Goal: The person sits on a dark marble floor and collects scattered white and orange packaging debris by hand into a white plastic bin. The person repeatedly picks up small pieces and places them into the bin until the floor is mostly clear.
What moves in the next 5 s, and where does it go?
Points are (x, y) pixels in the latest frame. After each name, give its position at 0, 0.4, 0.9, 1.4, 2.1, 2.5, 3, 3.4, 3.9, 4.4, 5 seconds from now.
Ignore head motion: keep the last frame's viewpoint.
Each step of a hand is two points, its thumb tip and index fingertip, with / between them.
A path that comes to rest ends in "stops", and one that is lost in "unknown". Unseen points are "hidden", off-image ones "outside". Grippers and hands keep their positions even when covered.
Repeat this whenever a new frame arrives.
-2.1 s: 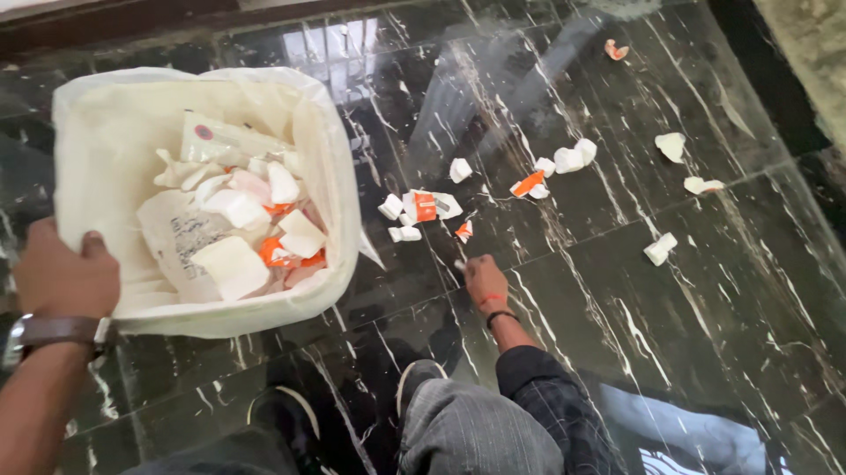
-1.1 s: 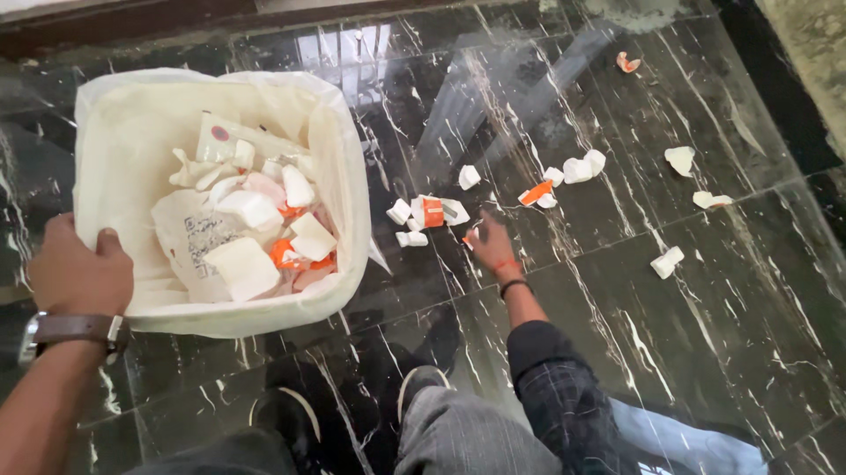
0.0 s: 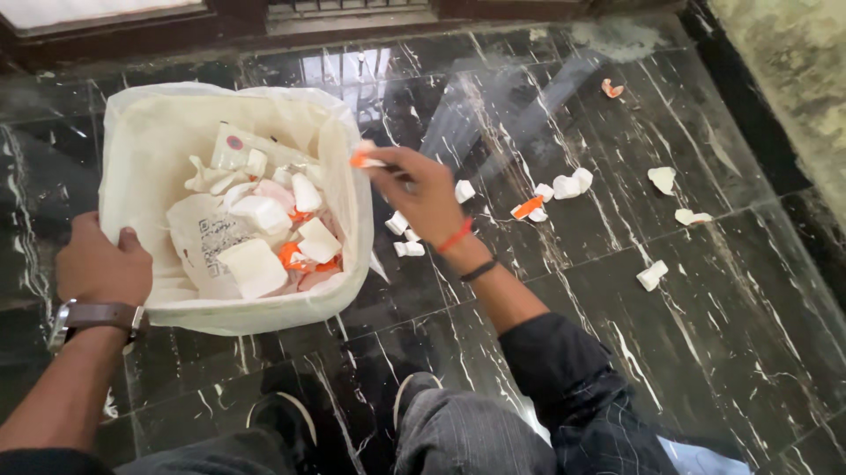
white plastic bin with liner: (235, 207) (240, 205) (236, 207) (241, 206) (242, 205) (252, 203) (258, 200) (250, 202) (254, 203) (256, 202) (260, 208)
small crumpled orange and white scrap: (362, 156) (307, 202) stops
silver-grey wrapper: (450, 220) (450, 220) (450, 220) (453, 235) (450, 264) (457, 234) (258, 159) stops
flat white foam shard: (457, 223) (457, 223) (457, 223) (459, 235) (455, 263) (452, 265) (452, 265) (452, 265) (452, 267) (375, 138) (283, 183)
left hand: (130, 232)/(103, 219) (133, 230)/(109, 222) (132, 234)/(106, 228) (135, 231)/(110, 221) (136, 229)/(113, 219) (148, 228)/(122, 215) (159, 226)/(132, 214) (147, 228)/(121, 213) (151, 228)/(125, 217) (153, 226)/(128, 214) (157, 231)/(133, 218)
right hand: (372, 174)/(365, 152) (430, 153)/(426, 148) (456, 246)/(450, 242) (443, 276)/(448, 249) (438, 296)/(440, 273) (458, 241)/(460, 242) (333, 173)/(321, 160) (451, 217)/(454, 214) (446, 281)/(454, 271) (397, 144)/(393, 136) (443, 182)/(446, 180)

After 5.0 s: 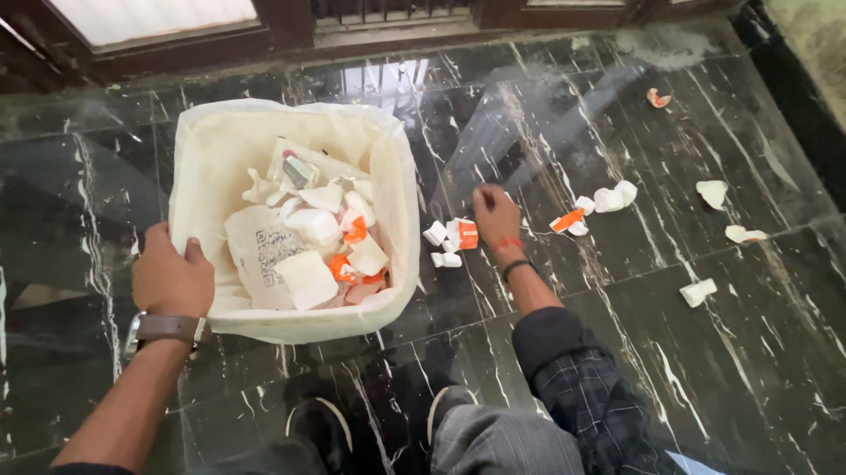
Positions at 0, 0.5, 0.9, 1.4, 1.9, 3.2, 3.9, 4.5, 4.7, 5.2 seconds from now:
notched white foam piece: (446, 260) (445, 256) (449, 284) (409, 141) (239, 283) stops
orange and white carton piece: (465, 234) (465, 234) (465, 234) (465, 234) (465, 234) (489, 205) (293, 148) (309, 194) stops
square white foam chunk: (453, 230) (453, 230) (453, 230) (453, 230) (453, 230) (453, 230) (453, 230) (453, 230) (448, 261) (455, 244)
right hand: (476, 194)/(479, 191) (454, 270)/(457, 245) (454, 292)/(455, 274) (412, 169)/(426, 143) (353, 208)/(365, 160) (493, 199)/(488, 197) (315, 189)/(320, 142) (466, 243)/(470, 223) (461, 280)/(454, 243) (456, 270)/(450, 245)

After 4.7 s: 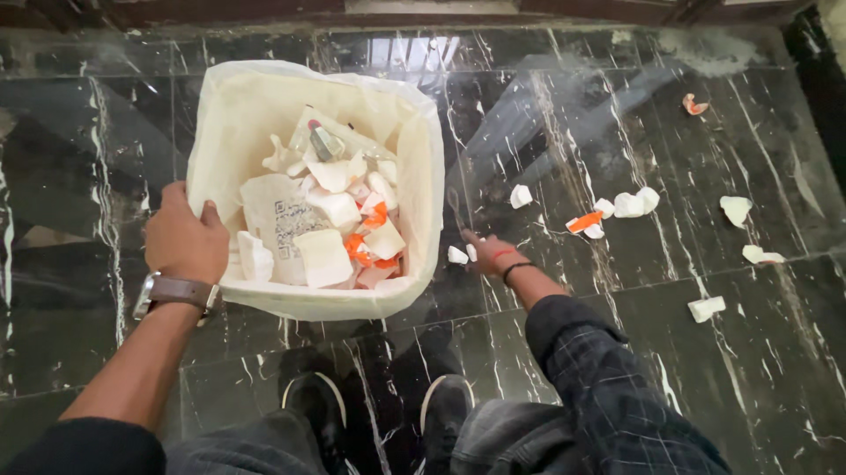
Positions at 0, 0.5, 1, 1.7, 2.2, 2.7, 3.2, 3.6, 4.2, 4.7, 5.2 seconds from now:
square white foam chunk: (472, 252) (474, 234) (478, 122) (376, 182) stops
small white foam chunk: (457, 255) (457, 255) (457, 255) (457, 255) (451, 253) (448, 226) (432, 119) (375, 271) stops
white foam block: (443, 219) (443, 219) (443, 219) (443, 219) (443, 219) (443, 219) (443, 219) (443, 219) (442, 222) (454, 224) (372, 163)
right hand: (471, 270)/(467, 232) (467, 260)/(463, 233) (462, 139)/(484, 127) (470, 126)/(465, 123) (448, 286)/(438, 255) (441, 233)/(451, 224) (420, 121)/(445, 104) (456, 132)/(471, 125) (435, 263)/(424, 242) (450, 235)/(459, 208) (383, 177)/(395, 132)

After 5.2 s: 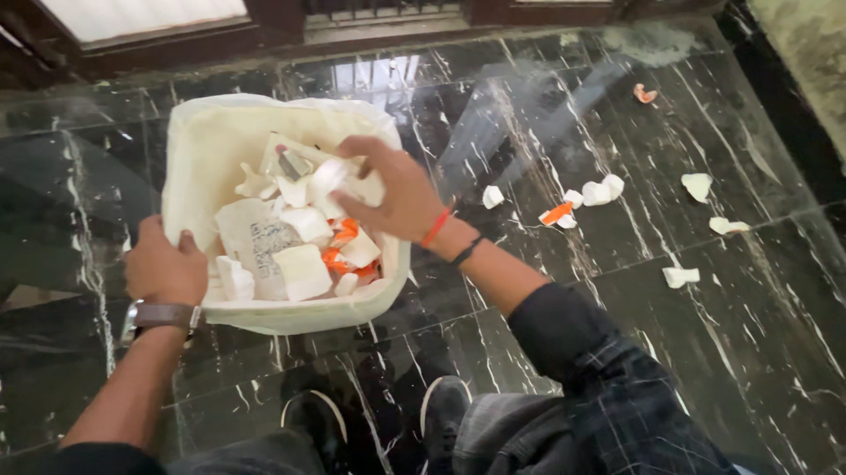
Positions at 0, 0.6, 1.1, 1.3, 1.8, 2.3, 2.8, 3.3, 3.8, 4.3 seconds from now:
white plastic bin with liner: (286, 214) (281, 211) (297, 212) (300, 212) (315, 207) (366, 218) (368, 213) (369, 198) (393, 200) (373, 184)
white foam block: (330, 178) (431, 284) stops
angular white foam chunk: (492, 197) (492, 197) (491, 203) (478, 225) (470, 93) (403, 157) (330, 226) stops
left hand: (188, 235)/(162, 221) (184, 232)/(163, 223) (201, 229)/(181, 216) (203, 227)/(182, 213) (222, 232)/(201, 218) (301, 243)/(245, 210) (306, 237)/(262, 197) (288, 210)/(260, 176) (307, 199)/(293, 162) (312, 193)/(303, 168)
right hand: (345, 191)/(351, 148) (501, 188)/(508, 187) (479, 226)/(484, 206) (478, 241)/(471, 230) (467, 124)/(465, 107) (539, 216)/(542, 199) (687, 265)/(691, 255) (638, 230)/(643, 221) (609, 258)/(614, 250) (653, 291)/(661, 286)

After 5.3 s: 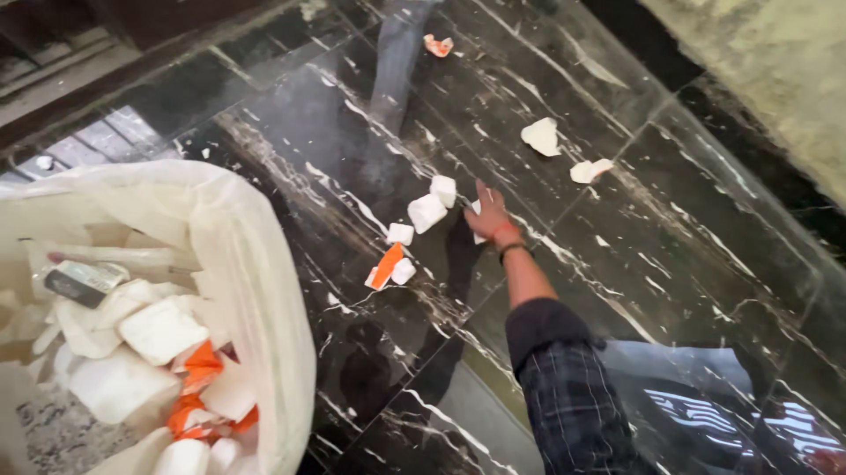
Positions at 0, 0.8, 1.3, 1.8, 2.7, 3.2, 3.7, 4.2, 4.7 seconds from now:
white plastic bin with liner: (139, 330) (107, 341) (138, 351) (154, 336) (151, 351) (153, 347) (160, 349) (162, 356) (161, 348)
oblong white foam piece: (476, 220) (456, 310) (433, 409) (433, 409) (431, 355) (436, 339) (379, 256) outside outside
broad white foam chunk: (426, 212) (387, 321) (396, 347) stops
thick white foam chunk: (443, 190) (394, 359) (388, 391) stops
orange packaging strip: (385, 265) (348, 313) (350, 323) stops
small rounded white foam piece: (403, 270) (363, 369) (356, 384) (356, 384) (356, 384) hidden hidden hidden hidden
left hand: (75, 387)/(44, 356) outside outside outside outside outside outside outside outside
right hand: (466, 210)/(483, 181) (382, 323)/(386, 289) (399, 323)/(425, 289) (294, 286)/(314, 221) (441, 358)/(427, 333) (450, 367)/(433, 352) (389, 242)/(403, 215) (236, 293)/(244, 245) (405, 405)/(396, 386)

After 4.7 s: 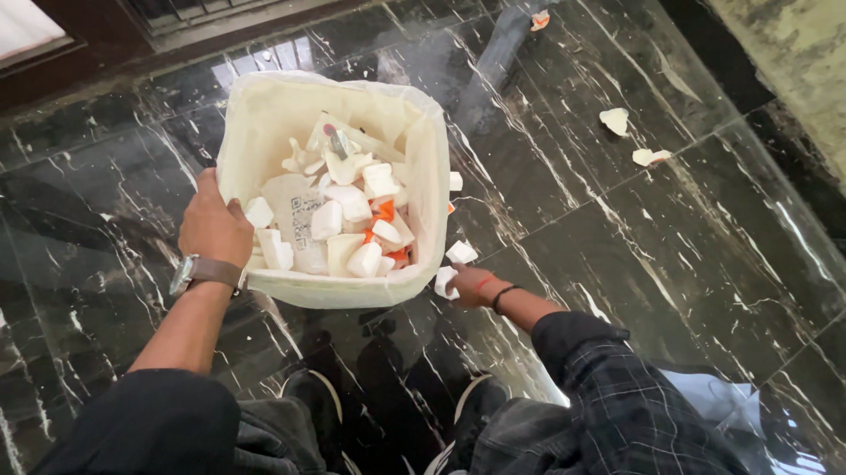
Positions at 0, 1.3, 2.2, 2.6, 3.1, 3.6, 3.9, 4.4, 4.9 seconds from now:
broad white foam chunk: (461, 252) (461, 252) (461, 252) (461, 252) (462, 267) (464, 287) (462, 268) (462, 108) (387, 193)
thick white foam chunk: (447, 282) (466, 294) (291, 159) stops
right hand: (453, 306)/(447, 292) (470, 301)/(465, 278) (405, 130)/(402, 106) (460, 210)/(467, 198) (471, 290)/(452, 259) (473, 281)/(471, 272) (471, 285)/(475, 248) (451, 134)/(475, 106) (454, 171)/(465, 165)

